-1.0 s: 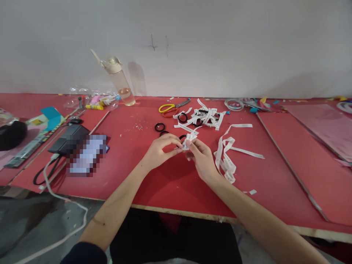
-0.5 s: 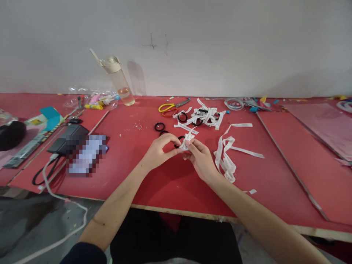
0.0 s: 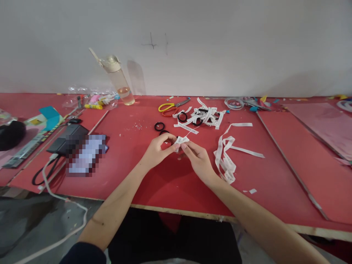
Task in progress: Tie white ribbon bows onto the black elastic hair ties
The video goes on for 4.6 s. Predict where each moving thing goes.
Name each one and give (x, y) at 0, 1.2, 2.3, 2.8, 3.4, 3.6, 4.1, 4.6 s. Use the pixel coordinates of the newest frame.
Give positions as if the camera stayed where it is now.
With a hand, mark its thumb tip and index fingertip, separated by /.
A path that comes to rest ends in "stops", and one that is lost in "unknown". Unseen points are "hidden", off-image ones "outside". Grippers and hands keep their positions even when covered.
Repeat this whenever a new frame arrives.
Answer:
left hand: (179, 144)/(178, 143) (180, 143)/(177, 143) (179, 143)/(173, 139) (178, 142)/(173, 139) (179, 142)/(170, 141) (178, 141)/(171, 140) (177, 142)/(175, 140) (177, 143)/(176, 142)
right hand: (182, 144)/(178, 149) (186, 144)/(184, 143) (178, 150)/(177, 153) (177, 150)/(178, 153) (176, 149)/(177, 154) (175, 150)/(177, 154) (176, 147)/(178, 154) (187, 140)/(187, 137)

